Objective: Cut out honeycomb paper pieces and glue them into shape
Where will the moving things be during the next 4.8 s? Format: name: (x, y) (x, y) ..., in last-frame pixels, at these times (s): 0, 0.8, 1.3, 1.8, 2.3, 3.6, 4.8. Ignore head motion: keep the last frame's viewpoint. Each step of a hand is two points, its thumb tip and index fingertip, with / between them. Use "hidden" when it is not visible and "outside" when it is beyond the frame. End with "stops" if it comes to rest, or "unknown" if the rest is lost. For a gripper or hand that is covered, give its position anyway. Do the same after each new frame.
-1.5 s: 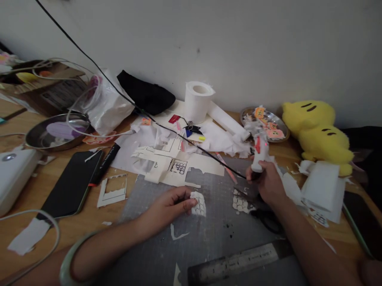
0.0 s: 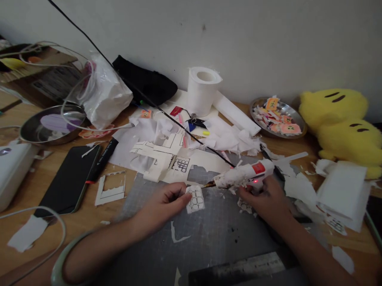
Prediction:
white hot glue gun: (246, 173) (241, 176) (241, 176) (240, 177) stops
honeycomb-patterned paper piece: (195, 199) (195, 201) (195, 201) (195, 200) (194, 200) (192, 195) (190, 190)
left hand: (192, 194)/(180, 205) (193, 195)/(179, 207) (193, 195)/(180, 206) (193, 195)/(179, 205) (194, 194)/(179, 204) (191, 190)/(179, 203) (187, 185)/(178, 200)
right hand: (240, 185)/(246, 184) (241, 187)/(248, 190) (241, 186)/(247, 190) (240, 187)/(249, 194) stops

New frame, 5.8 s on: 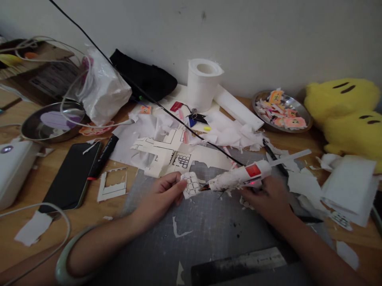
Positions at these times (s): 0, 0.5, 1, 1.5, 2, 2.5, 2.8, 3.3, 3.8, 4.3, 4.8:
honeycomb-patterned paper piece: (191, 186) (192, 187) (193, 189) (193, 189) (194, 190) (194, 192) (194, 192) (194, 192) (194, 192) (196, 195) (194, 192)
left hand: (188, 180)/(179, 196) (189, 181)/(179, 197) (190, 184)/(180, 198) (191, 184)/(180, 198) (191, 185)/(180, 199) (192, 186)/(180, 199) stops

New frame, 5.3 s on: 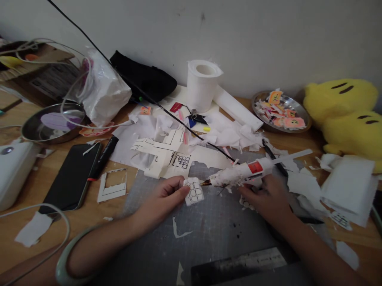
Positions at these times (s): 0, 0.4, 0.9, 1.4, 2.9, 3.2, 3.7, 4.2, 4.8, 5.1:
white hot glue gun: (242, 172) (258, 150) (252, 145) (247, 153) stops
honeycomb-patterned paper piece: (194, 191) (196, 194) (196, 197) (194, 204) (198, 219) stops
left hand: (192, 186)/(181, 199) (194, 190)/(185, 204) (195, 192)/(190, 204) (195, 198)/(190, 208) (198, 213)/(187, 221) (198, 214)/(186, 223) (200, 208)/(184, 220) (200, 210)/(186, 221) (199, 213)/(186, 223) (199, 209)/(187, 222)
right hand: (240, 182)/(247, 185) (245, 168)/(255, 167) (250, 160)/(250, 168) (255, 173)/(254, 169) (202, 216)/(205, 216) (202, 217)/(208, 218) (205, 211)/(205, 214) (205, 212)/(204, 215) (203, 212)/(207, 216) (206, 210)/(205, 214)

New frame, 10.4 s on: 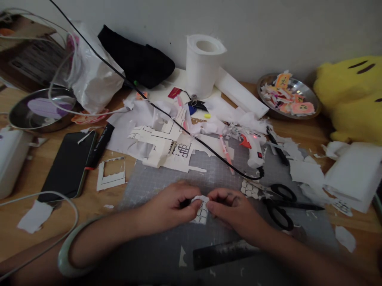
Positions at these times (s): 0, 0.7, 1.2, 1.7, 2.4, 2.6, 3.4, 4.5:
honeycomb-patterned paper piece: (201, 209) (200, 205) (200, 205) (201, 206) (201, 198) (201, 198) (202, 200) (200, 197)
left hand: (201, 202)/(188, 212) (199, 198)/(187, 207) (198, 199)/(190, 209) (199, 201)/(191, 210) (202, 197)/(197, 210) stops

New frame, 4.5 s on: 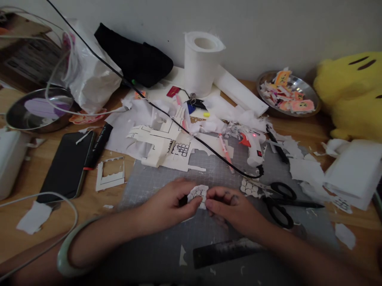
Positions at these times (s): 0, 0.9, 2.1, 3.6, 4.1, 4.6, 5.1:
honeycomb-patterned paper piece: (199, 196) (197, 194) (199, 193) (212, 207) (212, 209) (209, 207) (207, 204)
left hand: (201, 198)/(194, 209) (202, 196)/(192, 207) (201, 193)/(200, 206) (205, 211)/(197, 207) (204, 214)/(199, 209) (203, 204)/(198, 208) (203, 205)/(197, 207)
right hand: (203, 202)/(205, 205) (203, 202)/(202, 204) (209, 196)/(207, 197) (211, 192)/(216, 197) (210, 194)/(215, 198) (211, 194)/(209, 197) (206, 202)/(210, 207)

